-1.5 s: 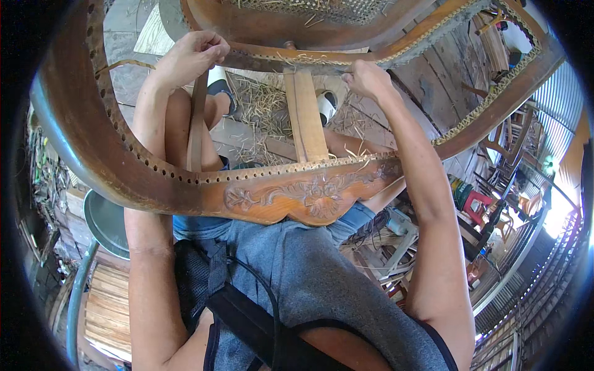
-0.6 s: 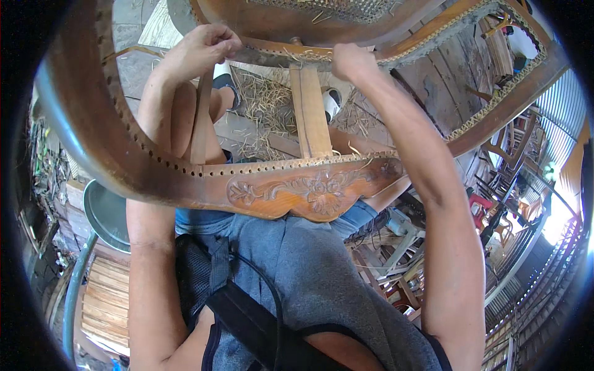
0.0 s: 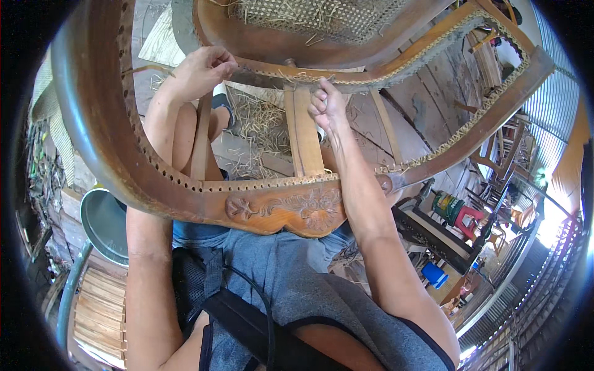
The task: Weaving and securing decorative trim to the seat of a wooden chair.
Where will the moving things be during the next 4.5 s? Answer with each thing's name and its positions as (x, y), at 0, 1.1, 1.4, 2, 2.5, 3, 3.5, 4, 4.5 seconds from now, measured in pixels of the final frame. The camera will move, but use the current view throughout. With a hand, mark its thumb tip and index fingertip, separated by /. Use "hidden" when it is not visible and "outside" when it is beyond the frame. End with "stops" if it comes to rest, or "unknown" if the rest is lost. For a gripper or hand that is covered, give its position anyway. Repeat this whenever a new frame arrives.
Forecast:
small dark-handled knife: (322, 83) (352, 83) (353, 84) (344, 89) (338, 93) (362, 95) (361, 85) (354, 87) (351, 83)
right hand: (326, 80)/(323, 90) (358, 90)/(353, 87) (359, 89)/(359, 85) (349, 90)/(351, 87) (335, 88)/(328, 99) (365, 99)/(369, 96) (367, 88)/(367, 86) (354, 95)/(356, 89) (349, 90)/(358, 93)

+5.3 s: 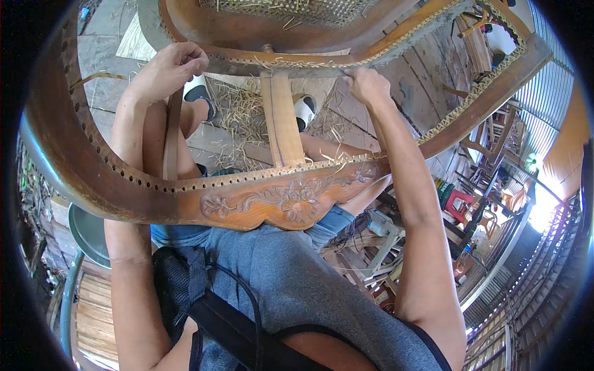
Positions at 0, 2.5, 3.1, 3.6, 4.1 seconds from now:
small dark-handled knife: (347, 74) (356, 207) (304, 58) hidden hidden
yellow-handled snips: hidden hidden hidden (369, 300) (335, 97)
left hand: (200, 62)/(202, 66) (369, 197)/(352, 212) (358, 28)/(341, 44) unknown
right hand: (348, 80)/(350, 77) (365, 268)/(366, 267) (347, 252)/(345, 247) (376, 291)/(374, 283) (328, 81)/(319, 87)

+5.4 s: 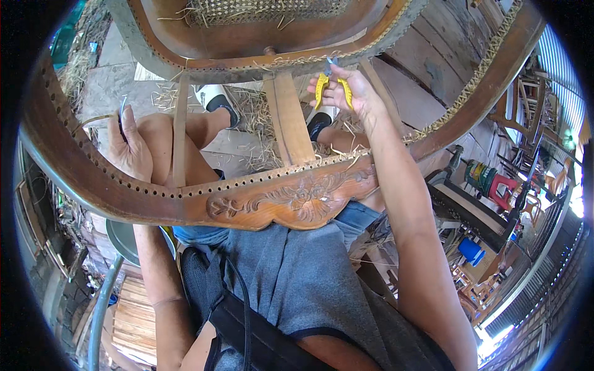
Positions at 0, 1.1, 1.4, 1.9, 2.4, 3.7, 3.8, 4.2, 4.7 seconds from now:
yellow-handled snips: (331, 83) (328, 95) (327, 92) (332, 87) (319, 77) (306, 88) (312, 87) (306, 88) (303, 85)
right hand: (331, 65)/(316, 76) (321, 78)/(311, 87) (324, 76)/(310, 85) (325, 68)/(313, 77) (317, 60)/(304, 68) (298, 72)/(295, 79) (292, 79)/(293, 85) (303, 69)/(290, 82) (296, 65)/(288, 76)

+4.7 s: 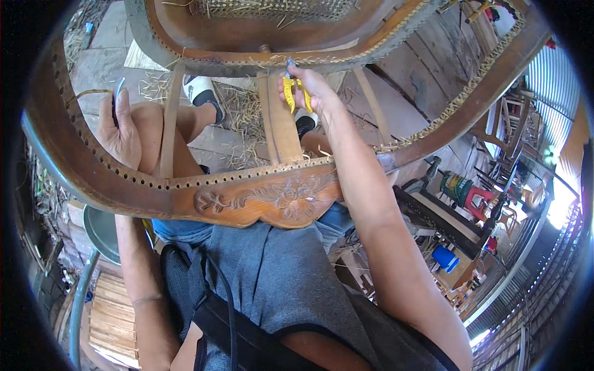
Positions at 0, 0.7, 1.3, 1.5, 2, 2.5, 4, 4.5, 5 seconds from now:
yellow-handled snips: (294, 87) (348, 90) (357, 81) (363, 81) (342, 77) (356, 89) (356, 86) (344, 90) (344, 81)
right hand: (289, 66)/(281, 77) (344, 73)/(338, 80) (348, 69)/(343, 76) (352, 70)/(345, 75) (335, 72)/(337, 71) (348, 74)/(350, 81) (354, 70)/(354, 77) (348, 68)/(352, 70) (342, 65)/(339, 66)

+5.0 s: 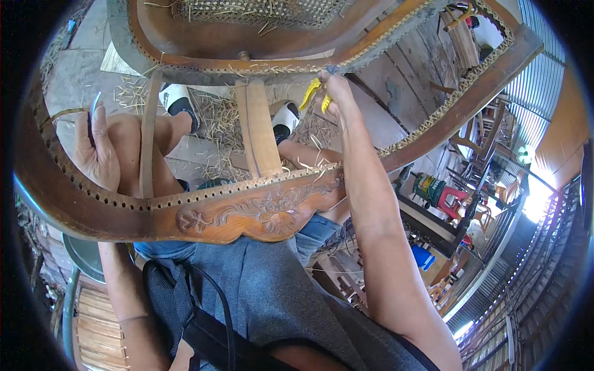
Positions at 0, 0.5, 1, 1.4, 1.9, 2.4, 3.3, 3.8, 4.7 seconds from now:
small dark-handled knife: (92, 117) (90, 117) (85, 122) (92, 121) (92, 128) (92, 126) (86, 127) (78, 138) (91, 124)
yellow-handled snips: (320, 90) (352, 85) (349, 89) (333, 92) (329, 88) (355, 84) (362, 96) (349, 88) (361, 84)
left hand: (90, 99)/(96, 89) (92, 114)/(98, 103) (96, 117)/(99, 102) (92, 127)/(95, 113) (92, 119)/(94, 109) (105, 97)/(108, 90) (96, 108)/(100, 100) (91, 130)/(95, 121) (106, 88)/(110, 81)
right hand: (318, 73)/(316, 74) (336, 69)/(339, 71) (338, 75)/(342, 82) (334, 73)/(333, 81) (330, 70)/(329, 77) (340, 71)/(338, 79) (350, 77)/(351, 84) (338, 74)/(336, 82) (353, 61)/(346, 67)

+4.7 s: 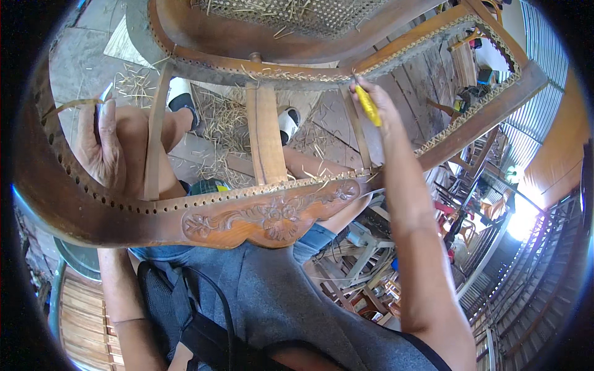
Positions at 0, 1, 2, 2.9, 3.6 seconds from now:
yellow-handled snips: (366, 100) (369, 105) (362, 105) (358, 72) (406, 214)
left hand: (121, 73)/(125, 65) (100, 110)/(105, 100) (105, 109)/(111, 100) (103, 105)/(109, 94) (70, 129)/(65, 110)
right hand: (361, 77)/(354, 82) (363, 85)/(368, 97) (354, 85)/(354, 90) (356, 72)/(360, 68) (403, 211)/(401, 205)

